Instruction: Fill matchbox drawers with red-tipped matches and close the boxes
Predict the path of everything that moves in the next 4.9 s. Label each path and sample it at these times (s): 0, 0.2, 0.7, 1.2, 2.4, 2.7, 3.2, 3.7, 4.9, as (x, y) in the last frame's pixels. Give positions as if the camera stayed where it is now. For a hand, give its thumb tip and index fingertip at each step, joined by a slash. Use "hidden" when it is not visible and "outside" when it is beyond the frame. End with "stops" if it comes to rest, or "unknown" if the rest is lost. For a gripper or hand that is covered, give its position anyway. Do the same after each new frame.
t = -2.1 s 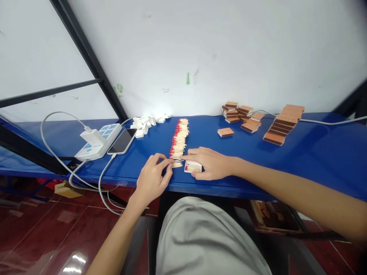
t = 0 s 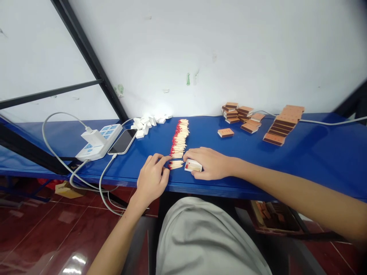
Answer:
left hand: (165, 166)/(172, 159) (166, 164)/(170, 160) (166, 165)/(172, 159) (165, 167)/(174, 160) (165, 169)/(177, 167) (165, 168)/(175, 166) (165, 168)/(175, 164) (165, 168)/(175, 166) (170, 165)/(173, 160)

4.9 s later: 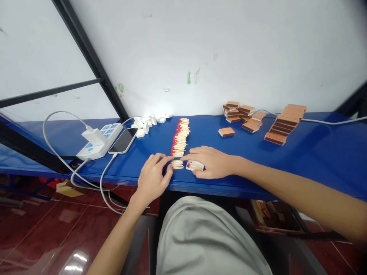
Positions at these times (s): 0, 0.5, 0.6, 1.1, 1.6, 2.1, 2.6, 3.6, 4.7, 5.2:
left hand: (170, 165)/(173, 159) (176, 166)/(175, 163) (177, 166)/(175, 164) (176, 166)/(174, 164) (176, 167)/(176, 164) (175, 166)/(176, 167) (175, 165)/(176, 166) (174, 166)/(175, 164) (168, 167)/(170, 169) (168, 167)/(168, 170)
right hand: (193, 171)/(181, 161) (195, 172)/(178, 159) (195, 173)/(178, 160) (190, 175)/(178, 164) (188, 180)/(176, 169) (188, 179)/(174, 169) (188, 182)/(178, 172) (188, 180)/(176, 171) (177, 165)/(181, 168) (177, 166)/(181, 169)

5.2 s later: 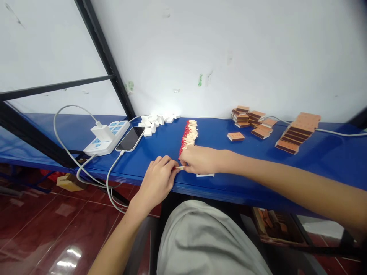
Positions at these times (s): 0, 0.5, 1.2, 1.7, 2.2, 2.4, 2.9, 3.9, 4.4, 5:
bunch of red-tipped matches: (181, 168) (180, 167) (178, 168) (180, 166) (205, 166) (204, 169) (204, 173) hidden hidden hidden
single red-tipped match: hidden hidden hidden hidden hidden hidden (209, 169) (221, 174) (220, 176) (220, 158)
left hand: (178, 168)/(177, 171) (176, 169)/(175, 172) (178, 169)/(175, 172) (176, 167)/(176, 171) (204, 167)/(200, 172) (202, 170)/(202, 174) (195, 215)/(198, 216) (207, 199)/(216, 200) (197, 157)/(190, 168) (188, 163)/(179, 174)
right hand: (187, 168)/(191, 171) (187, 170)/(190, 170) (186, 170)/(191, 173) (188, 168)/(194, 171) (215, 169)/(221, 171) (212, 171)/(220, 175) (215, 172)/(219, 175) (230, 169)/(222, 173) (224, 173)/(225, 179) (210, 161)/(211, 164)

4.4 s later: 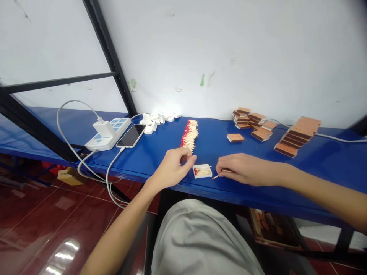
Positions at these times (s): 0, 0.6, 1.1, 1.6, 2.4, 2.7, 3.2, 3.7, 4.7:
single red-tipped match: (217, 176) (217, 158) (209, 157) (207, 163) hidden hidden hidden hidden hidden
left hand: (195, 156)/(188, 166) (186, 162)/(177, 172) (200, 174)/(192, 177) (200, 176)/(196, 168) (200, 175)/(203, 167) (200, 175)/(203, 166) (200, 175)/(202, 168) (201, 175)/(203, 167) (202, 177)/(201, 170)
right hand: (221, 173)/(222, 179) (208, 160)/(209, 164) (208, 149)/(203, 157) (211, 163)/(205, 164) (208, 171)/(205, 171) (209, 170)/(202, 167) (209, 171)/(202, 174) (208, 171)/(206, 173) (211, 162)/(210, 167)

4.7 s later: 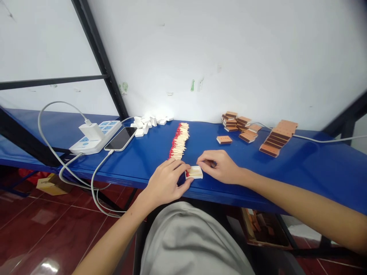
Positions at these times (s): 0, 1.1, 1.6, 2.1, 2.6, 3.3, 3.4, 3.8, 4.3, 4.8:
left hand: (192, 178)/(191, 171) (173, 164)/(175, 162) stops
right hand: (200, 163)/(200, 168) (188, 184)/(177, 160) (187, 181)/(177, 161) (186, 177)/(178, 160) (187, 177)/(179, 160) (187, 175)/(179, 158) (187, 175)/(180, 158) (187, 175)/(179, 157) (187, 173)/(180, 160) (187, 175)/(180, 163)

